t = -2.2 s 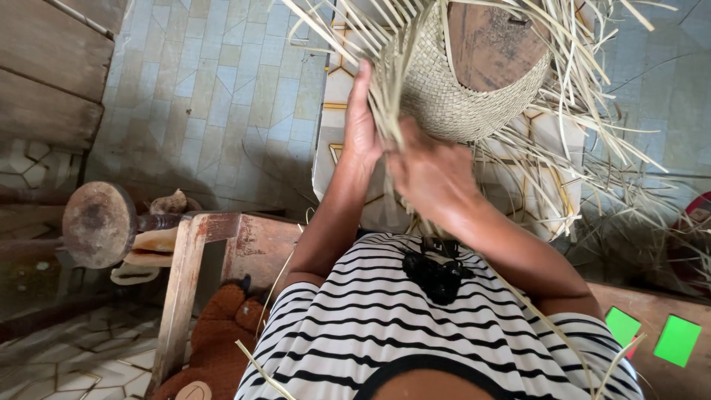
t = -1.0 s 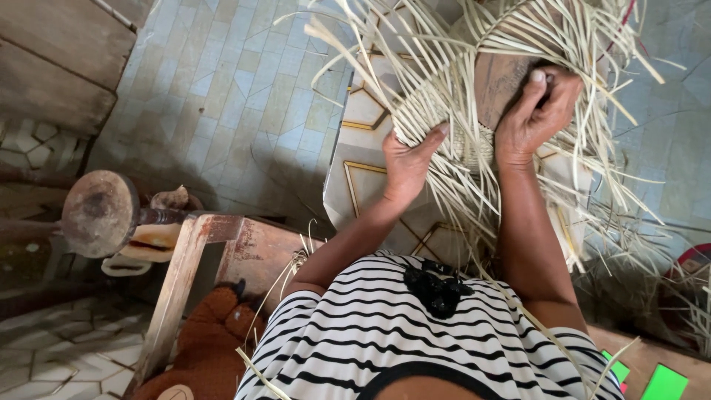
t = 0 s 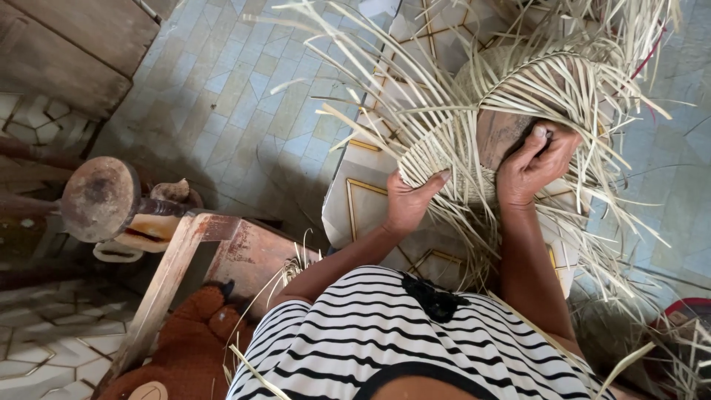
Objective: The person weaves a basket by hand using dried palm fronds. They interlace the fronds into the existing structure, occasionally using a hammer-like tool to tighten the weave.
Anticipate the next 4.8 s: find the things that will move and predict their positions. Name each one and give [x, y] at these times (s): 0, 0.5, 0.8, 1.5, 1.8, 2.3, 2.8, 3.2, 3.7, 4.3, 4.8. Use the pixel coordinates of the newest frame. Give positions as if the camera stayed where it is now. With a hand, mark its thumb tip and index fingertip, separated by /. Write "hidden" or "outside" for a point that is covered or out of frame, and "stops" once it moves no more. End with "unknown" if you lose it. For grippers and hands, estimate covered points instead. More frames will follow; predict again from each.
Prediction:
partly woven palm frond basket on a wooden mold: [505, 128] [518, 137] [513, 143] [520, 141] [521, 141] [512, 147] [540, 152] [532, 156] [526, 151] [517, 146] [529, 137]
left hand: [451, 176]/[435, 150] [430, 163]/[430, 133] [472, 115]/[466, 101] [501, 106]/[494, 99] [505, 100]/[499, 92] [506, 98]/[504, 85] [470, 133]/[467, 120] [444, 154]/[435, 136] [419, 157]/[422, 151] [416, 148]/[421, 156] [414, 146]/[424, 148]
right hand: [546, 126]/[539, 129] [558, 142]/[587, 133] [502, 105]/[500, 99] [525, 69]/[537, 81] [542, 63]/[545, 74] [510, 85]/[503, 95] [406, 209]/[393, 193] [394, 197]/[388, 201] [373, 206]/[372, 208] [507, 177]/[497, 132] [455, 145]/[419, 143]

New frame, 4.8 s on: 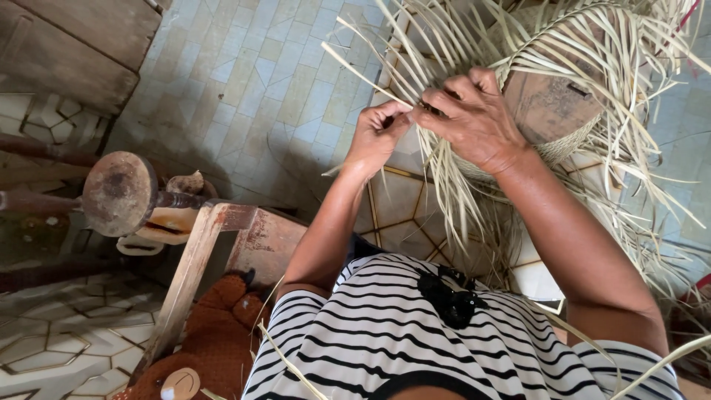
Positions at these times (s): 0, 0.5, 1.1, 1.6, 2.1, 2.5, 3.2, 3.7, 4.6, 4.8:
left hand: [413, 115]/[424, 116] [404, 122]/[413, 118] [410, 122]/[414, 113] [412, 120]/[410, 112] [412, 116]/[409, 106] [414, 111]/[420, 108] [411, 115]/[411, 108] [417, 115]/[417, 100] [420, 104]/[423, 91] [426, 105]/[429, 95]
right hand: [456, 113]/[418, 111] [406, 112]/[410, 110] [406, 117]/[405, 116] [409, 102]/[405, 106] [415, 121]/[420, 122] [440, 120]/[421, 124] [433, 123]/[409, 105] [415, 94]/[409, 91] [447, 114]/[421, 109] [421, 79]/[412, 77]

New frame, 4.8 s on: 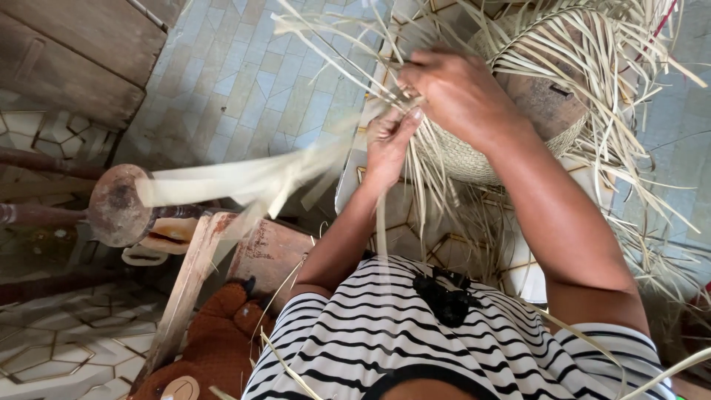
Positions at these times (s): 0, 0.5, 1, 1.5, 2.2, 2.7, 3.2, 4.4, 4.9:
partly woven palm frond basket on a wooden mold: [522, 98] [514, 112] [514, 116] [508, 120] [509, 122] [505, 121] [510, 122] [496, 116] [504, 122]
left hand: [421, 114]/[423, 105] [414, 115]/[412, 105] [426, 108]/[424, 104] [422, 105]/[421, 99] [425, 96]/[426, 91] [439, 97]/[436, 92] [423, 94]/[425, 99] [450, 93]/[448, 82] [454, 84]/[457, 75]
right hand: [415, 90]/[407, 88] [426, 110]/[417, 107] [398, 78]/[402, 77] [429, 110]/[425, 107] [435, 100]/[430, 94] [419, 80]/[427, 69] [455, 84]/[441, 95] [437, 53]/[435, 53] [456, 76]/[451, 74]

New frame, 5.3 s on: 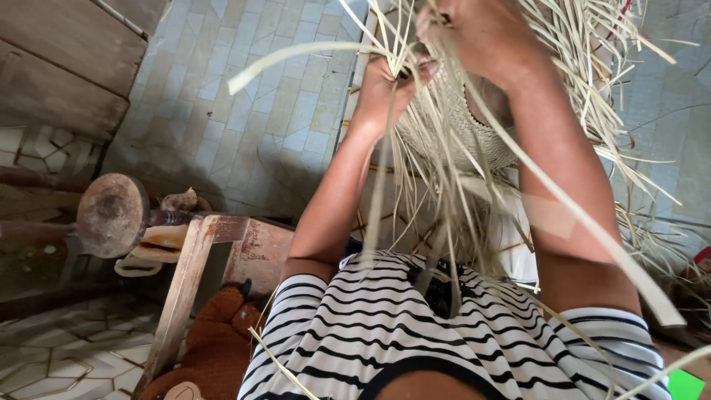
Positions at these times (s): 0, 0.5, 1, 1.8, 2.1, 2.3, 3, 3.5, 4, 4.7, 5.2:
left hand: [431, 69]/[434, 66] [438, 60]/[434, 51] [444, 67]/[445, 60] [444, 55]/[438, 69] [447, 58]/[451, 53] [446, 56]/[449, 56] [453, 57]/[455, 42] [450, 49]/[453, 43] [462, 47]/[459, 22] [460, 41]/[453, 22] [460, 35]/[457, 14]
right hand: [432, 33]/[423, 35] [446, 58]/[433, 60] outside/[445, 2] [464, 63]/[446, 59] [450, 20]/[450, 30] [441, 27]/[443, 19] [455, 5]/[458, 17] [465, 27]/[459, 33] outside [477, 20]/[459, 14] [482, 11]/[499, 20]

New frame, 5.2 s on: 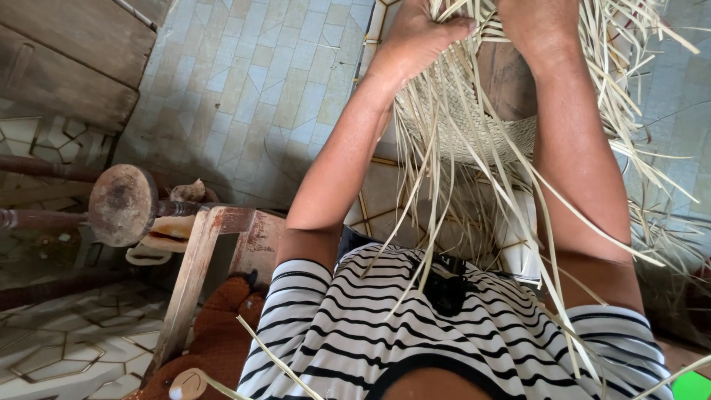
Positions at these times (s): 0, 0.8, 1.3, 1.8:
left hand: [474, 25]/[472, 3] [486, 28]/[477, 20] [482, 33]/[477, 11] [478, 30]/[467, 18]
right hand: outside/[516, 9] [547, 29]/[535, 29] unknown

